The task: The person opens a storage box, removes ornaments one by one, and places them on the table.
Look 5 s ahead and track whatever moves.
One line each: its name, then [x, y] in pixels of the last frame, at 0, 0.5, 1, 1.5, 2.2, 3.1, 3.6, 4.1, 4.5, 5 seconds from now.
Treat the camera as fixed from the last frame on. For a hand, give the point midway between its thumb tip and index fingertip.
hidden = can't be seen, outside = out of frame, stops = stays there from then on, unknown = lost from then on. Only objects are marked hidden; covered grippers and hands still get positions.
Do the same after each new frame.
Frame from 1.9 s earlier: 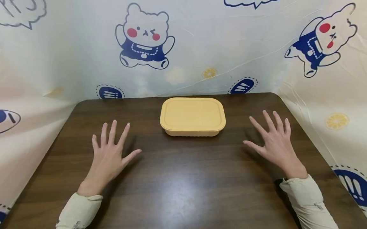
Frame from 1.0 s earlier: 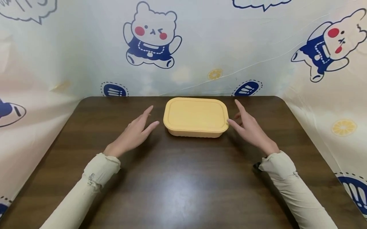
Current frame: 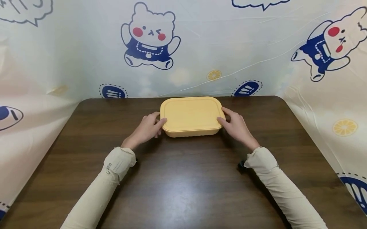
yellow box lid: [192, 114] [192, 110] [196, 115] [198, 138] [197, 162] stops
green glitter ball ornament: hidden hidden hidden hidden [200, 125] [200, 125] [200, 125] [199, 125] [201, 124] [209, 116]
left hand: [160, 116] [158, 114] [159, 116] [159, 141] [159, 171] [154, 128] [162, 116] stops
right hand: [215, 112] [216, 109] [222, 115] [227, 136] [221, 154] [210, 127] [194, 123] [193, 123] [195, 122] [203, 116]

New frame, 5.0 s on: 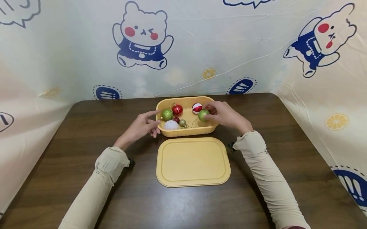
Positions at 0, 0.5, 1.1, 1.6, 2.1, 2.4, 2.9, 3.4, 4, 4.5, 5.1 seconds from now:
green glitter ball ornament: [204, 115] [216, 103] [230, 101] [231, 109] stops
right hand: [198, 115] [210, 102] [226, 100] [226, 107] [229, 106] [228, 103] [209, 103] [200, 109] [197, 117] [196, 117] [201, 107]

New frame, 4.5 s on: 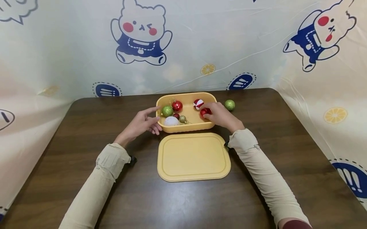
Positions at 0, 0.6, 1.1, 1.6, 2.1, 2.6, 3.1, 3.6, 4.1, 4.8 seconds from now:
shiny red ball ornament: [205, 113] [208, 105] [219, 96] [240, 96] [240, 106] stops
red and white ball ornament: [198, 104] [198, 104] [198, 104] [198, 104] [198, 104] [198, 104] [198, 104] [198, 104] [198, 104] [199, 114]
right hand: [196, 113] [200, 103] [214, 93] [235, 92] [236, 101] [238, 98] [228, 89] [194, 106] [190, 109] [191, 113]

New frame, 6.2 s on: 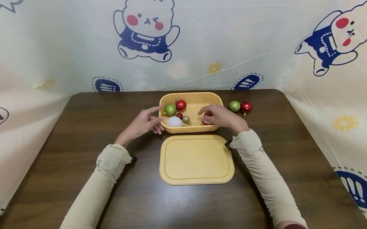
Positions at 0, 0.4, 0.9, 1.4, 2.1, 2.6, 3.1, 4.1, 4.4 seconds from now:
red and white ball ornament: [206, 122] [210, 113] [226, 110] [250, 101] [259, 110] stops
right hand: [195, 117] [201, 110] [218, 105] [243, 98] [254, 106] [253, 107] [256, 104] [218, 100] [203, 103]

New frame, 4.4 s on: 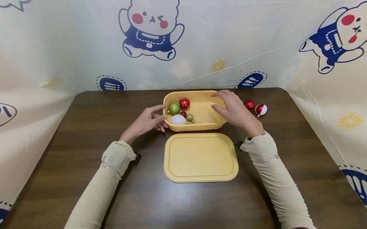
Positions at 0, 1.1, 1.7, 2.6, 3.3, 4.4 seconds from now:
white ball ornament: [178, 120] [178, 120] [178, 120] [185, 108] [193, 108] [211, 107]
right hand: [207, 101] [169, 119] [171, 118] [177, 104] [188, 105] [207, 105]

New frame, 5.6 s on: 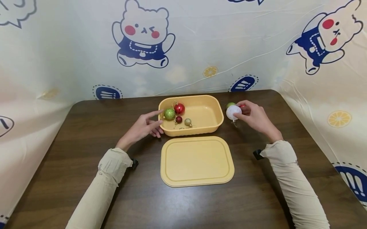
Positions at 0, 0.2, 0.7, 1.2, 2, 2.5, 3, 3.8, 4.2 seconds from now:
right hand: [230, 111] [230, 114] [233, 112] [233, 110] [198, 105] [180, 117] [179, 124] [179, 122] [182, 119]

